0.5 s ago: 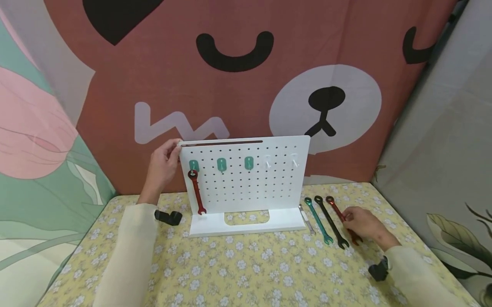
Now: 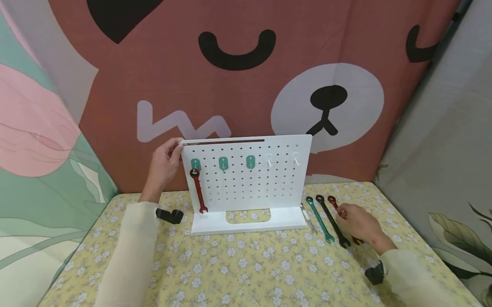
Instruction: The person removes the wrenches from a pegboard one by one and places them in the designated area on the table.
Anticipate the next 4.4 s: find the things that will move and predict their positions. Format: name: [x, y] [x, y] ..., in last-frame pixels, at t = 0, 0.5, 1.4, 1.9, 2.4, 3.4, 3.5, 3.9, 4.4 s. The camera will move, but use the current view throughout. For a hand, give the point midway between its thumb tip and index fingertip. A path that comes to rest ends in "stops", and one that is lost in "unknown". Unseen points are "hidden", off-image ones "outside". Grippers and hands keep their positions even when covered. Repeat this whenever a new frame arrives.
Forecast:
bright red combination wrench: [199, 191] [199, 191] [199, 191] [199, 191] [198, 195] [196, 199] [196, 199] [215, 204] [269, 206]
right hand: [339, 216] [297, 207] [224, 203] [203, 197] [200, 202] [195, 201] [196, 201] [214, 206] [269, 209]

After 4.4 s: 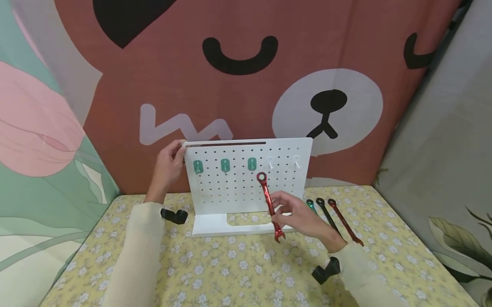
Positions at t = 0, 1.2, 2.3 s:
bright red combination wrench: [271, 206] [356, 218] [358, 221]
right hand: [270, 210] [358, 216] [359, 217]

